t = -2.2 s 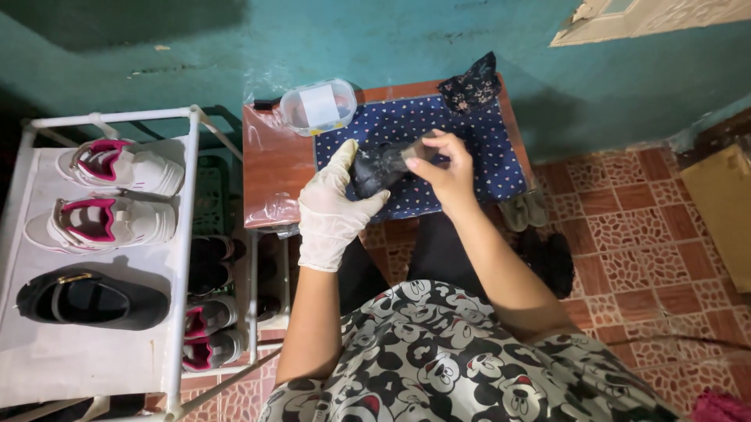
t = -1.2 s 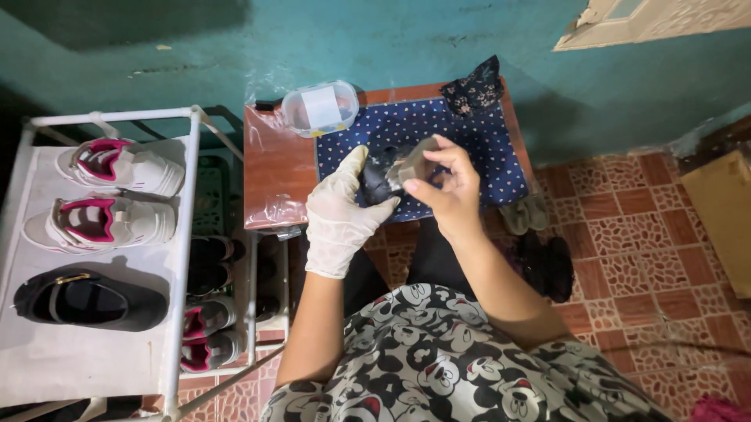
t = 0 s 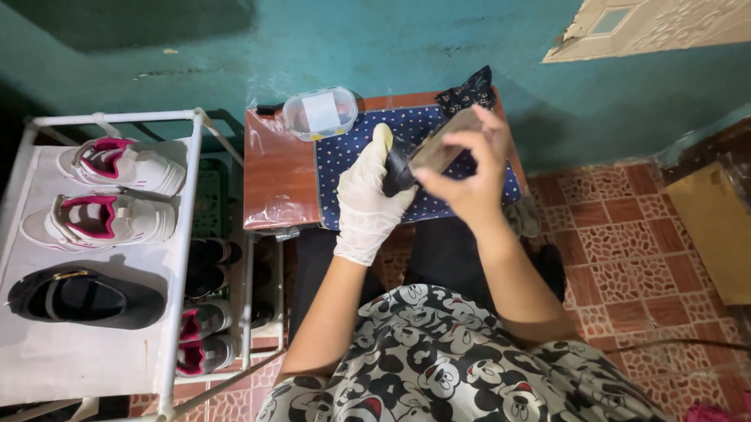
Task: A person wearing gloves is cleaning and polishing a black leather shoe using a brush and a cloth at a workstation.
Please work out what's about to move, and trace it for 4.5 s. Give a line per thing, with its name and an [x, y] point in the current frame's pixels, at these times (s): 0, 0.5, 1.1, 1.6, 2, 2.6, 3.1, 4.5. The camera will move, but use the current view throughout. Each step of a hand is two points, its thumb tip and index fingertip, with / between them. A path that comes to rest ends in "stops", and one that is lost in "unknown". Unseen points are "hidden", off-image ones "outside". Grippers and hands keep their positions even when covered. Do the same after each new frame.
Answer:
black leather shoe with buckle: [398, 168] [402, 165] [396, 162] [399, 167] [384, 164] [386, 161] [377, 162] [364, 183]
wooden shoe brush: [444, 143] [429, 161] [428, 158] [447, 144] [453, 140] [446, 138] [425, 140] [400, 162]
left hand: [410, 186]/[381, 124] [429, 202]/[393, 125] [419, 192]/[383, 121] [411, 200]/[382, 128] [402, 181]/[364, 133] [384, 176]/[355, 144] [381, 175]/[348, 147] [346, 206]/[339, 151]
right hand: [418, 166]/[449, 140] [398, 202]/[429, 153] [402, 200]/[435, 142] [421, 173]/[460, 127] [431, 166]/[483, 125] [416, 161]/[462, 125] [400, 168]/[448, 122] [390, 165]/[415, 140]

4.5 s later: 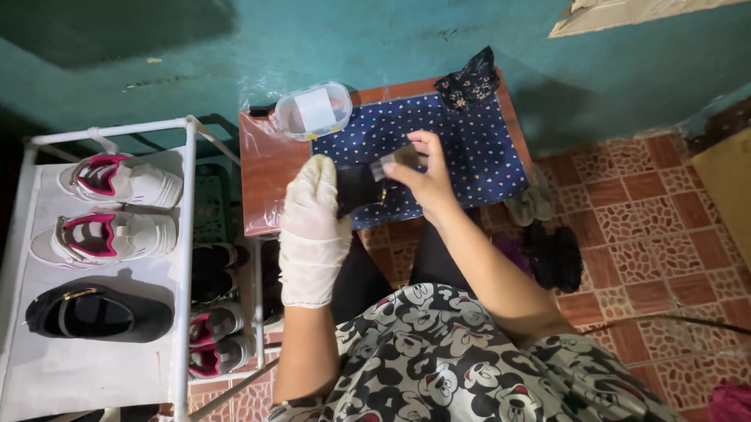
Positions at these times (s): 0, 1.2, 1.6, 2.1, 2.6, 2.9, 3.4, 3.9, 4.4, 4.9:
black leather shoe with buckle: [358, 189] [376, 193] [371, 191] [365, 199] [373, 192] [375, 195] [377, 195] [374, 197] [370, 203] [373, 195]
wooden shoe brush: [397, 162] [415, 159] [407, 161] [392, 171] [404, 157] [407, 161] [405, 164] [400, 168] [395, 179] [401, 160]
left hand: [342, 213]/[329, 158] [360, 233]/[353, 165] [357, 231]/[345, 163] [357, 236]/[343, 169] [357, 233]/[351, 166] [357, 235]/[353, 168] [361, 237]/[354, 168] [361, 237]/[350, 172] [365, 238]/[354, 170] [359, 231]/[352, 166]
right hand: [385, 166]/[411, 138] [410, 164]/[436, 136] [400, 165]/[424, 137] [388, 182]/[408, 141] [397, 161]/[413, 144] [400, 164]/[410, 148] [402, 165]/[410, 153] [408, 178]/[406, 156] [396, 192]/[406, 174] [404, 162]/[412, 155]

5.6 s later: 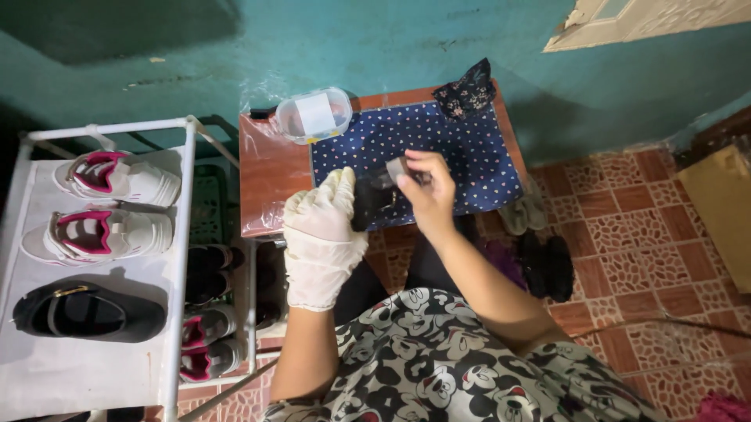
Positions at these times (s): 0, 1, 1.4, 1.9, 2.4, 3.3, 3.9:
wooden shoe brush: [401, 171] [391, 193] [399, 182] [408, 174] [391, 198] [402, 187] [399, 186]
left hand: [352, 228]/[349, 168] [353, 235]/[341, 172] [362, 238]/[353, 173] [366, 242]/[361, 175] [360, 222]/[345, 170] [363, 235]/[366, 177] [361, 233]/[364, 175]
right hand: [398, 177]/[406, 168] [379, 219]/[400, 187] [396, 192]/[414, 159] [397, 182]/[421, 157] [372, 228]/[400, 194] [395, 207]/[420, 175] [397, 203]/[416, 173]

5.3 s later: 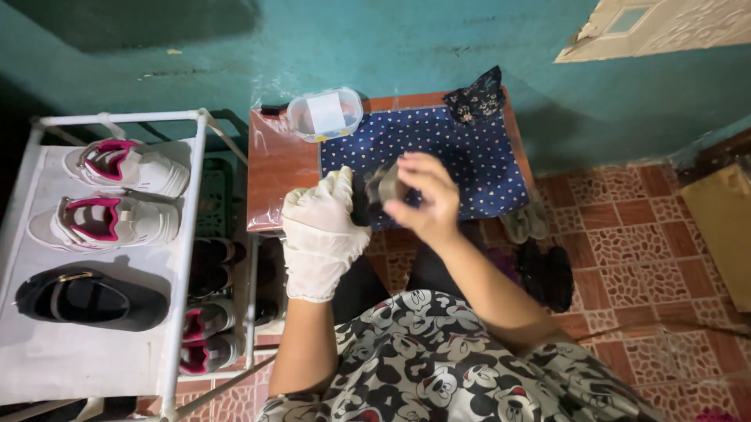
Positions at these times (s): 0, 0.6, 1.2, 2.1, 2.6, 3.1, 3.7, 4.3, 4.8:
black leather shoe with buckle: [363, 199] [363, 193] [378, 200] [377, 202] [373, 200] [386, 208] [367, 205] [375, 201] [365, 196]
wooden shoe brush: [390, 186] [391, 195] [404, 177] [411, 180] [409, 189] [411, 188] [397, 196] [416, 175] [413, 170]
left hand: [355, 223]/[346, 168] [357, 227]/[340, 171] [365, 237]/[364, 176] [368, 243]/[360, 177] [364, 243]/[351, 176] [378, 235]/[375, 178] [358, 238]/[350, 181] [365, 239]/[352, 178] [354, 239]/[335, 178]
right hand: [381, 204]/[396, 174] [383, 218]/[400, 195] [401, 182]/[413, 167] [403, 182]/[415, 171] [403, 197]/[417, 184] [408, 198]/[423, 182] [390, 212]/[407, 191] [410, 175]/[422, 165] [412, 171]/[421, 161]

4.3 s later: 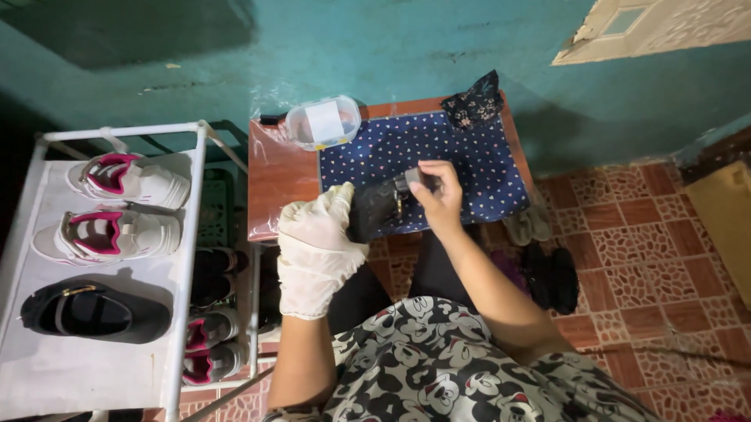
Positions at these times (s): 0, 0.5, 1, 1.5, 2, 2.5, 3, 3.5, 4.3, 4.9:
black leather shoe with buckle: [373, 207] [362, 203] [354, 201] [358, 202] [360, 200] [358, 202] [356, 205] [359, 203] [354, 203] [335, 199]
wooden shoe brush: [414, 179] [411, 174] [413, 177] [409, 184] [409, 181] [411, 176] [409, 185] [410, 175] [404, 180] [407, 158]
left hand: [364, 246]/[349, 185] [353, 246]/[332, 185] [349, 241]/[321, 186] [356, 236]/[327, 184] [357, 237]/[326, 186] [343, 243]/[326, 185] [345, 242]/[324, 184] [346, 246]/[324, 186] [344, 244]/[320, 186] [336, 237]/[300, 195]
right hand: [408, 180]/[420, 170] [410, 176]/[419, 165] [405, 180]/[420, 166] [401, 191]/[422, 178] [411, 183]/[417, 177] [408, 174]/[413, 166] [405, 188]/[412, 169] [411, 175]/[411, 157] [406, 187]/[402, 163] [406, 168]/[416, 142]

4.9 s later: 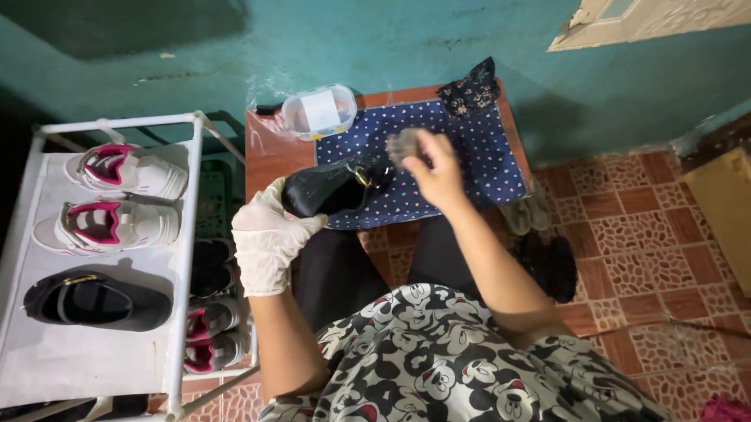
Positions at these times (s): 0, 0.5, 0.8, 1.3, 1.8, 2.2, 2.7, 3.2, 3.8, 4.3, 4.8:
black leather shoe with buckle: [332, 188] [334, 191] [352, 192] [380, 202] [377, 202] [376, 204] [378, 203] [378, 203] [375, 201] [381, 205] [382, 208]
wooden shoe brush: [404, 147] [395, 163] [409, 164] [413, 171] [399, 177] [399, 180] [405, 173] [407, 173] [413, 168] [418, 175] [416, 178]
left hand: [333, 225]/[298, 184] [338, 225]/[301, 185] [338, 227]/[319, 181] [358, 233]/[370, 175] [361, 235]/[363, 171] [360, 234]/[363, 174] [359, 237]/[362, 176] [361, 238]/[363, 178] [366, 239]/[358, 176] [357, 241]/[378, 191] [361, 238]/[379, 188]
right hand: [403, 157]/[412, 130] [392, 167]/[404, 148] [410, 171]/[419, 150] [413, 184]/[413, 146] [406, 185]/[400, 154] [402, 190]/[402, 158] [407, 181]/[407, 154] [408, 183]/[410, 154] [415, 173]/[418, 150] [414, 172]/[414, 159] [412, 184]/[413, 162]

